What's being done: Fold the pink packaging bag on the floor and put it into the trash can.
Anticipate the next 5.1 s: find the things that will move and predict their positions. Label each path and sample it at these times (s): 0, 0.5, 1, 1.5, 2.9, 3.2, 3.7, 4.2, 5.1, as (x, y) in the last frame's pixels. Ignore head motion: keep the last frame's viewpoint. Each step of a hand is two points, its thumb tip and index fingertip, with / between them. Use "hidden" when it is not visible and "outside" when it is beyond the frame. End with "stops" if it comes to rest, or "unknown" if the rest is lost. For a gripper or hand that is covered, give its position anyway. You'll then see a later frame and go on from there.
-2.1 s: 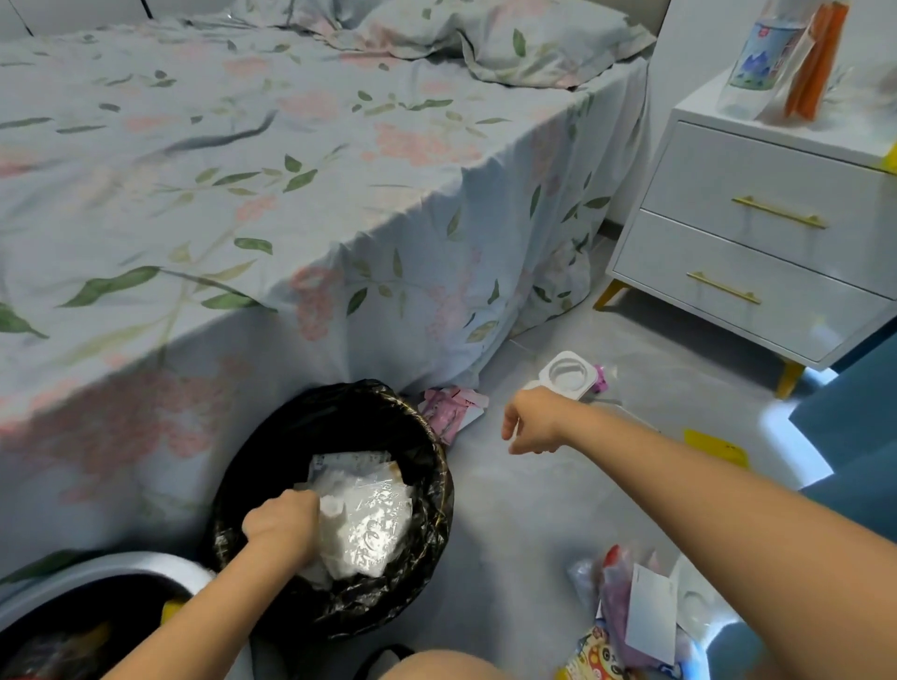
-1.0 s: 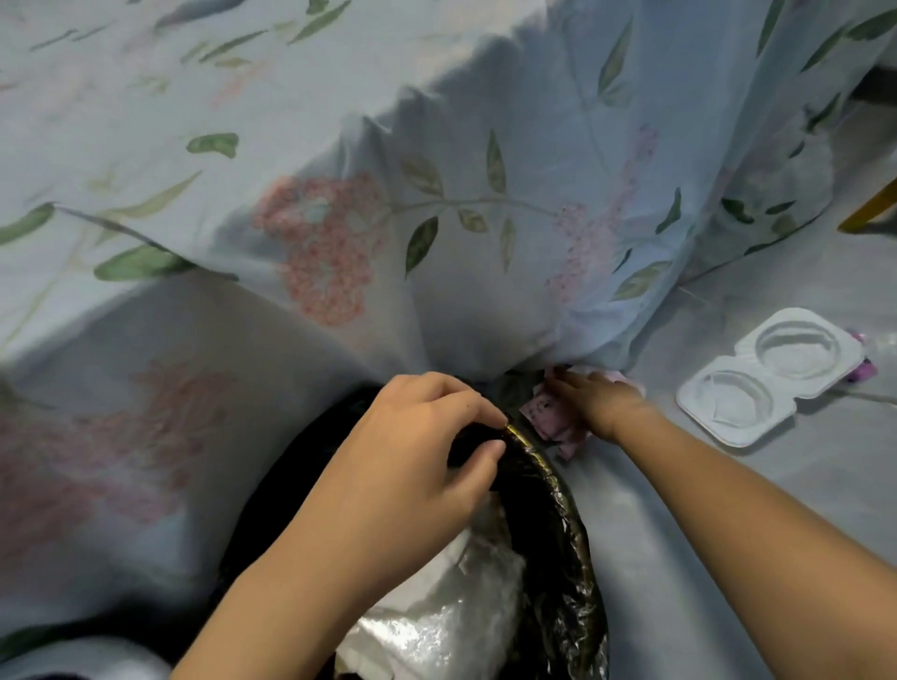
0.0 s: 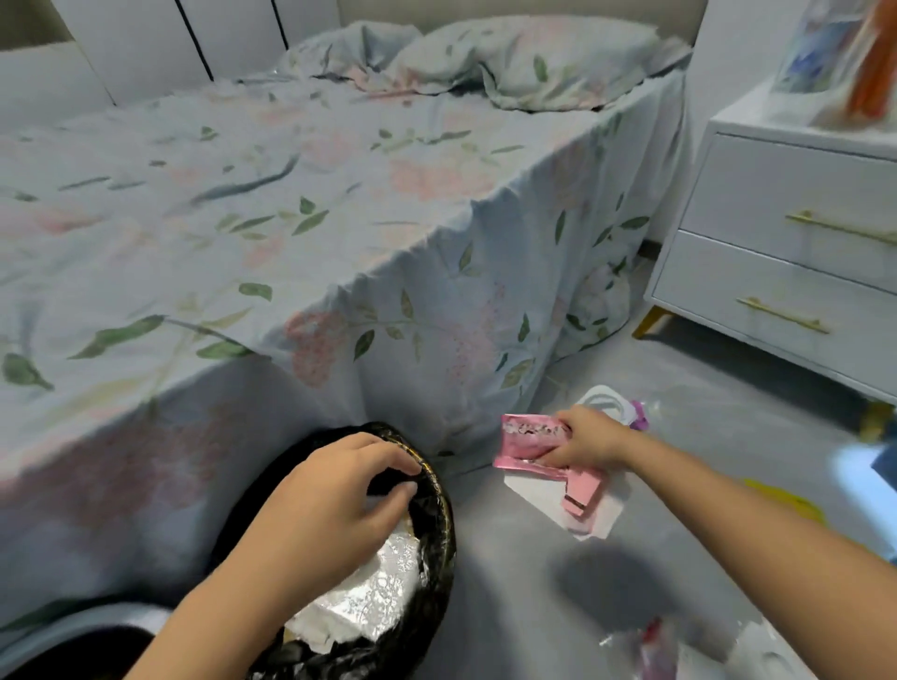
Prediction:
pink packaging bag: (533, 443) (438, 498) (366, 529) (293, 507) (387, 594) stops
white paper tray with two round holes: (558, 498) (475, 634) (418, 638) (417, 555) (332, 542) (333, 602) stops
pink packaging strip: (583, 494) (517, 611) (475, 624) (500, 582) (507, 582) (507, 571) (466, 541) (358, 530) (351, 559)
left hand: (420, 482)/(428, 470) (431, 521)/(413, 479) (336, 516)/(346, 530) (266, 500)/(268, 513) (301, 544)/(279, 532) (344, 520)/(316, 486) (493, 564)/(492, 579) (332, 565)/(327, 586) (523, 514)/(508, 505)
right hand: (539, 468)/(541, 448) (449, 531)/(458, 498) (388, 575)/(397, 495) (418, 528)/(424, 504) (416, 472)/(432, 518) (417, 459)/(429, 504) (415, 425)/(413, 471) (438, 454)/(443, 496) (638, 525)/(639, 546)

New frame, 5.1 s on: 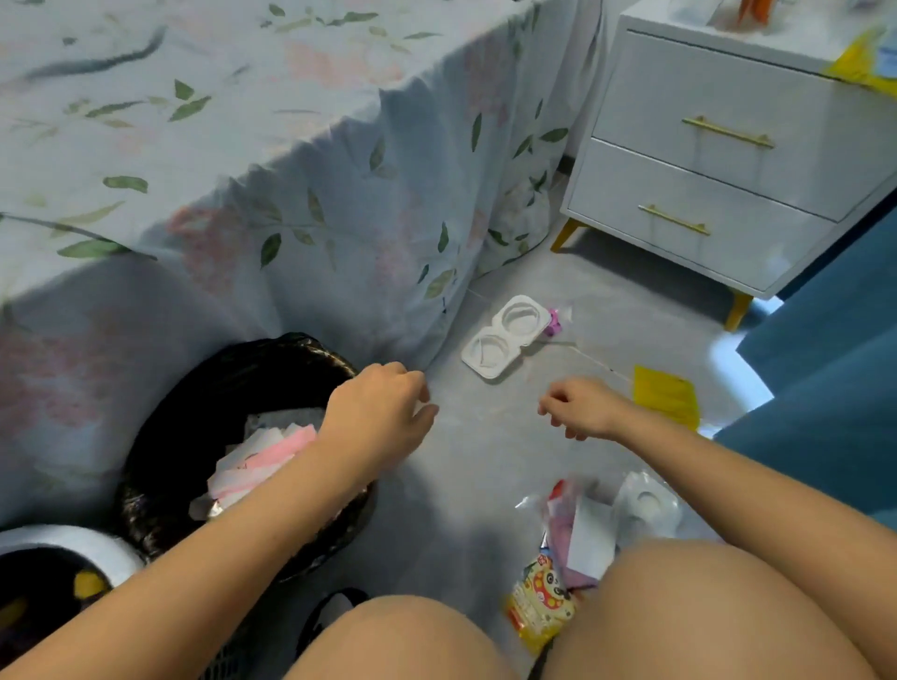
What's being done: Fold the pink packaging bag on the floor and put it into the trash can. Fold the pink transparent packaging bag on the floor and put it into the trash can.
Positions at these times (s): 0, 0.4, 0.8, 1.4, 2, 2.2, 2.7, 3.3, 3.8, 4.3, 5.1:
white rectangular card: (591, 538) (591, 538) (589, 559) (509, 410) (203, 403) (215, 464) (249, 497) stops
pink transparent bag: (562, 522) (562, 522) (566, 536) (536, 408) (297, 417) (327, 390) (342, 364) (300, 401) (289, 431) (269, 393) (269, 459)
left hand: (439, 395)/(427, 391) (509, 447)/(497, 435) (496, 471)/(484, 462) (482, 432)/(443, 402) (146, 429)/(161, 432) (166, 476)/(163, 504) (292, 357)/(317, 390) (289, 416)/(290, 412) (244, 374)/(231, 356) (263, 407)/(269, 407) (235, 461)/(230, 459)
right hand: (543, 400)/(544, 419) (599, 530)/(576, 468) (590, 524)/(589, 500) (539, 403)/(535, 396) (312, 380)/(354, 372) (335, 364)/(366, 354) (356, 344)/(373, 338) (301, 375)/(328, 254) (286, 400)/(270, 385) (259, 356)/(319, 291) (369, 344)/(367, 334)

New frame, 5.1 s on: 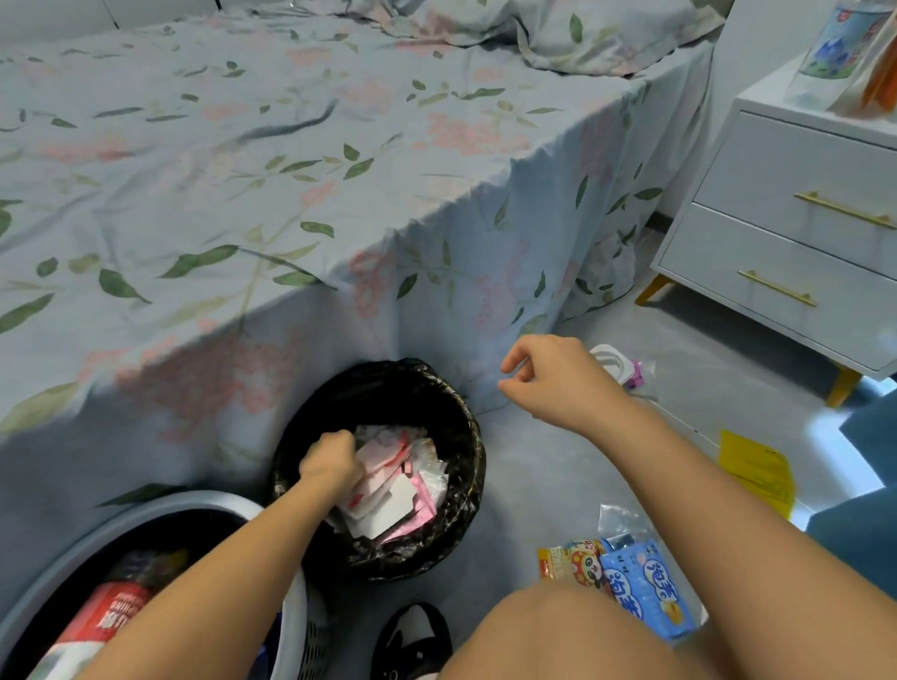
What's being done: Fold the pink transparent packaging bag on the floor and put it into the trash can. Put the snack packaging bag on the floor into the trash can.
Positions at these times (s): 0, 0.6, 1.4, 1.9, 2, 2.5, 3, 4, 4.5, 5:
pink transparent bag: (378, 467) (363, 431) stops
blue snack bag: (646, 587) (646, 587) (639, 586) (622, 531) (601, 524) (527, 529) (526, 532) (446, 456) (354, 460) (356, 455)
yellow panda snack bag: (572, 564) (572, 564) (572, 564) (572, 564) (572, 564) (568, 586) (582, 596) (502, 464) (391, 470) (403, 473)
left hand: (352, 464)/(346, 461) (420, 367)/(425, 356) (564, 548)/(557, 532) (620, 536)/(590, 519) (602, 526)/(592, 521) (526, 527)/(528, 529) (527, 528)/(526, 526) (489, 479)/(475, 461) (377, 473)/(360, 464) (534, 425)/(524, 416)
right hand: (504, 380)/(501, 372) (559, 397)/(560, 403) (627, 575)/(665, 565) (614, 521)/(615, 513) (600, 509)/(594, 502) (582, 580)/(563, 535) (581, 600)/(587, 582) (565, 506)/(567, 507) (593, 560)/(591, 562) (648, 552)/(648, 558)

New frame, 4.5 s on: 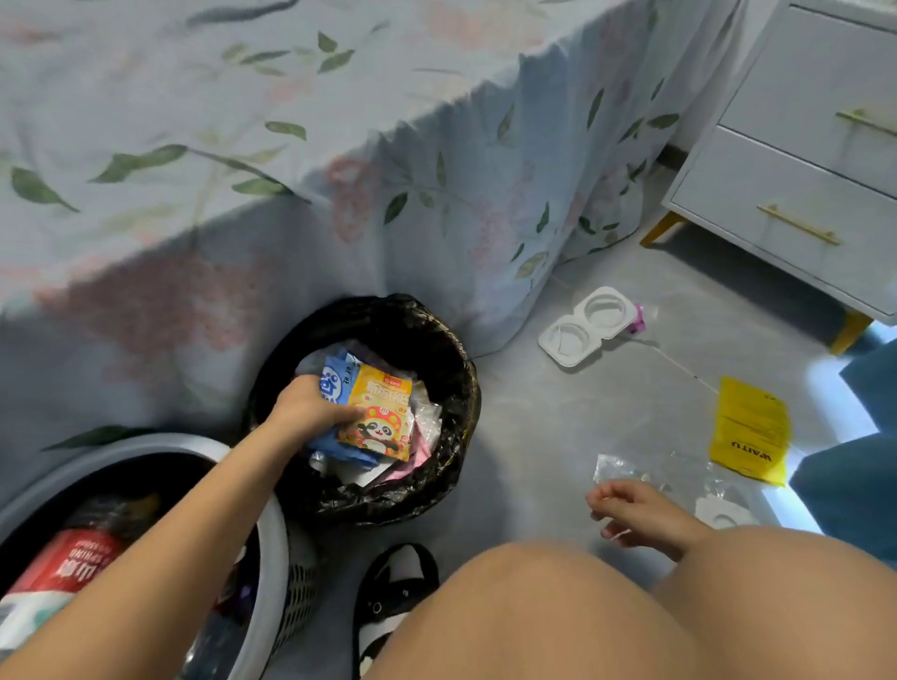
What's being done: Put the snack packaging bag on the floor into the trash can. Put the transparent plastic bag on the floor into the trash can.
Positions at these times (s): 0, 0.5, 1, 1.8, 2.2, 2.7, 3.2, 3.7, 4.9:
yellow panda snack bag: (378, 412) (391, 417) (405, 422) stops
small translucent plastic bag: (617, 472) (617, 472) (616, 481) (564, 462) (561, 481) (570, 485) (454, 386) hidden hidden
crinkled clear plastic wrapper: (694, 477) (694, 477) (694, 477) (694, 477) (686, 464) (671, 489) (617, 439) (508, 337) hidden
left hand: (364, 416)/(345, 406) (538, 363)/(526, 354) (572, 467)/(562, 461) (576, 459)/(570, 466) (564, 473)/(562, 477) (568, 476)/(567, 482) (458, 381)/(453, 394) (439, 390)/(413, 359) (477, 337)/(464, 321)
right hand: (590, 503)/(589, 505) (644, 494)/(644, 501) (621, 484)/(630, 460) (570, 493)/(573, 481) (687, 470)/(699, 444) (669, 465)/(676, 468) (611, 400)/(611, 407) (510, 318)/(511, 331) (601, 378)/(607, 382)

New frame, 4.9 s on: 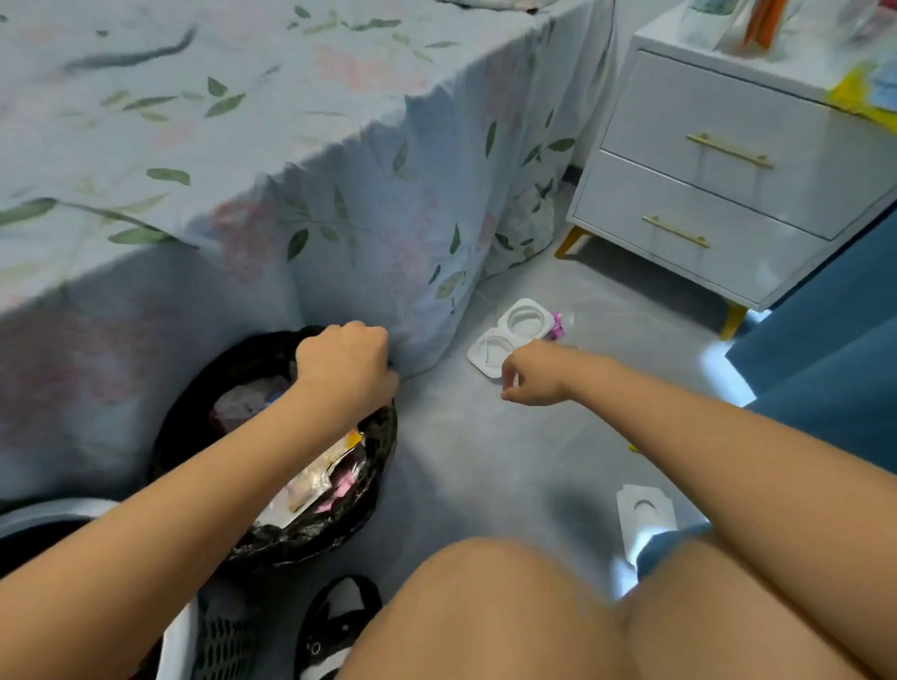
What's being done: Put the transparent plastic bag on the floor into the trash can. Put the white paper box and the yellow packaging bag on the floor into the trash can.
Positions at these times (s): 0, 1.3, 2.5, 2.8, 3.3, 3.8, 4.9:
white paper tray with two round holes: (646, 520) (567, 453) (533, 469) (519, 434) (325, 417) (293, 489) (293, 489)
yellow WAITU packaging bag: (634, 449) (634, 449) (630, 392) (610, 329) (439, 253) (340, 366) (253, 432)
left hand: (383, 363)/(371, 349) (546, 441)/(523, 445) (540, 441)/(535, 454) (531, 407)/(523, 430) (306, 397)/(306, 407) (266, 361)/(235, 354) (238, 415)/(222, 420)
right hand: (505, 389)/(514, 391) (561, 457)/(571, 437) (630, 393)/(629, 389) (606, 334)/(602, 326) (458, 242)/(452, 222) (375, 347)/(377, 328) (401, 376)/(384, 374)

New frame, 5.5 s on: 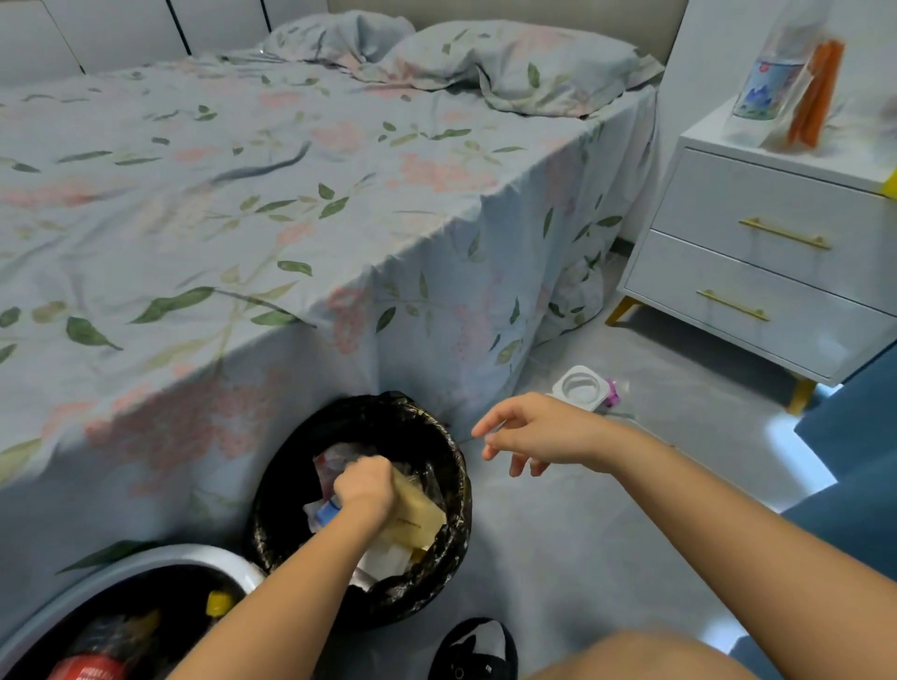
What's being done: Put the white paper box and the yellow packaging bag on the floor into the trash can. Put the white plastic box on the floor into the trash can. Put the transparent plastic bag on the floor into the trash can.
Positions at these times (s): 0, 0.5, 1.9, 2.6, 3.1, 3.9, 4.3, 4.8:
yellow WAITU packaging bag: (409, 512) (397, 476) stops
white hinged plastic box: (580, 390) (580, 390) (568, 345) (437, 407) (352, 494) (379, 460) (385, 464) (385, 464)
clear bag with magenta label: (614, 394) (614, 394) (614, 394) (614, 394) (614, 394) (614, 394) (596, 390) (576, 398)
left hand: (373, 481)/(374, 472) (496, 381)/(489, 386) (553, 394)/(546, 387) (444, 393)/(435, 387) (372, 484)/(333, 490) (383, 459)/(378, 455) (399, 421)/(356, 433) (398, 422)/(391, 427)
right hand: (489, 432)/(471, 435) (567, 437)/(559, 448) (565, 349)/(579, 321) (457, 462)/(431, 371) (680, 479)/(694, 490) (572, 414)/(583, 390) (579, 409)/(591, 400) (593, 400)/(589, 401)

